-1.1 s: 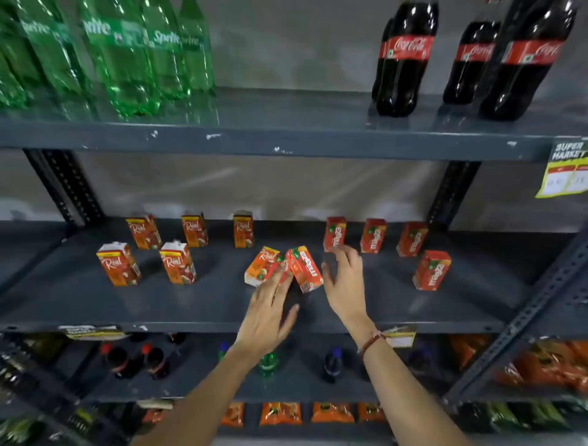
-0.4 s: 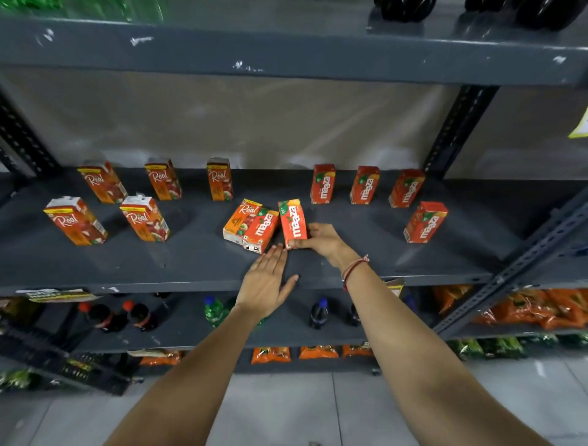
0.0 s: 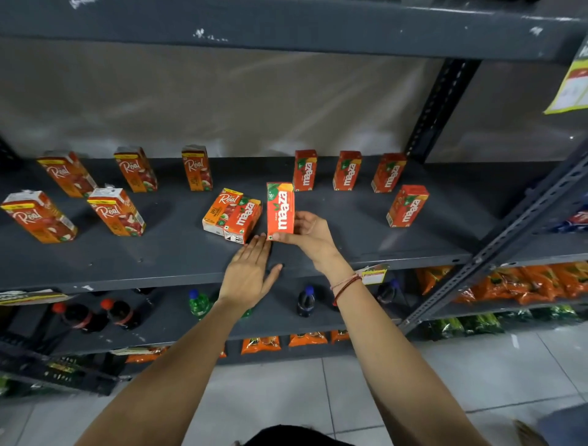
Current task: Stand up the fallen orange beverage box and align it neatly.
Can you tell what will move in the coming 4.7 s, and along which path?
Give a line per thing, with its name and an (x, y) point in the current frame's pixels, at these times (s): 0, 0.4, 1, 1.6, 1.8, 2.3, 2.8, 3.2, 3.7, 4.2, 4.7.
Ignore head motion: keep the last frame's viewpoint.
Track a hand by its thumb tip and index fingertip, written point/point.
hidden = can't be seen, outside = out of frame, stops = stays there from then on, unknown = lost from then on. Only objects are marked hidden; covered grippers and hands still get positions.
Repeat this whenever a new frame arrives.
orange Maaza juice carton: (280, 211) (285, 210) (358, 207) stops
orange Maaza juice carton: (243, 220) (243, 220) (243, 220) (243, 220) (243, 220) (241, 218) (237, 216) (225, 231) (275, 211) (314, 208) (313, 207)
left hand: (278, 265)/(263, 245) (280, 263)/(264, 241) (291, 259)/(272, 235) (285, 265)/(272, 243) (261, 273)/(252, 256) (222, 270)/(203, 250) (220, 271)/(203, 250) (220, 272)/(204, 250) (221, 268)/(205, 251) (221, 266)/(204, 255) (220, 267)/(204, 256)
right hand: (273, 239)/(286, 219) (277, 238)/(292, 218) (352, 226)/(364, 208) (356, 230)/(369, 221) (296, 224)/(304, 224) (221, 227)/(247, 223) (220, 236)/(249, 223) (212, 256)/(235, 233) (262, 237)/(281, 217) (307, 230)/(315, 212) (270, 223)/(280, 223)

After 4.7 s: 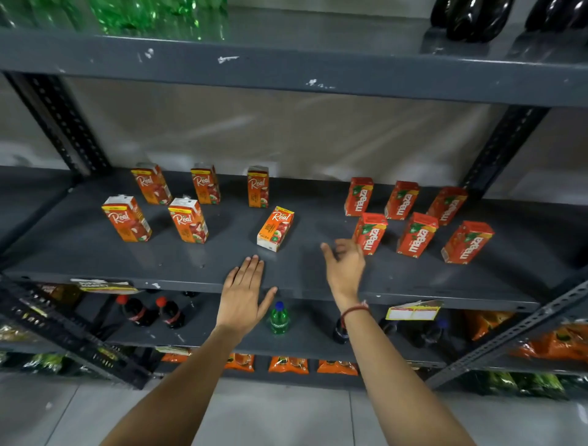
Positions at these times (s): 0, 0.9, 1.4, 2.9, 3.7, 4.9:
orange Real juice carton: (275, 228) (266, 224) (258, 227) (251, 225) stops
left hand: (274, 282)/(258, 269) (252, 276)/(241, 265) (251, 273)/(239, 265) (251, 275)/(242, 260) (381, 249)/(344, 234) (377, 250)/(358, 252)
right hand: (324, 245)/(334, 246) (253, 246)/(275, 233) (245, 251)/(268, 231) (253, 248)/(265, 231) (395, 246)/(427, 244) (396, 253)/(417, 248)

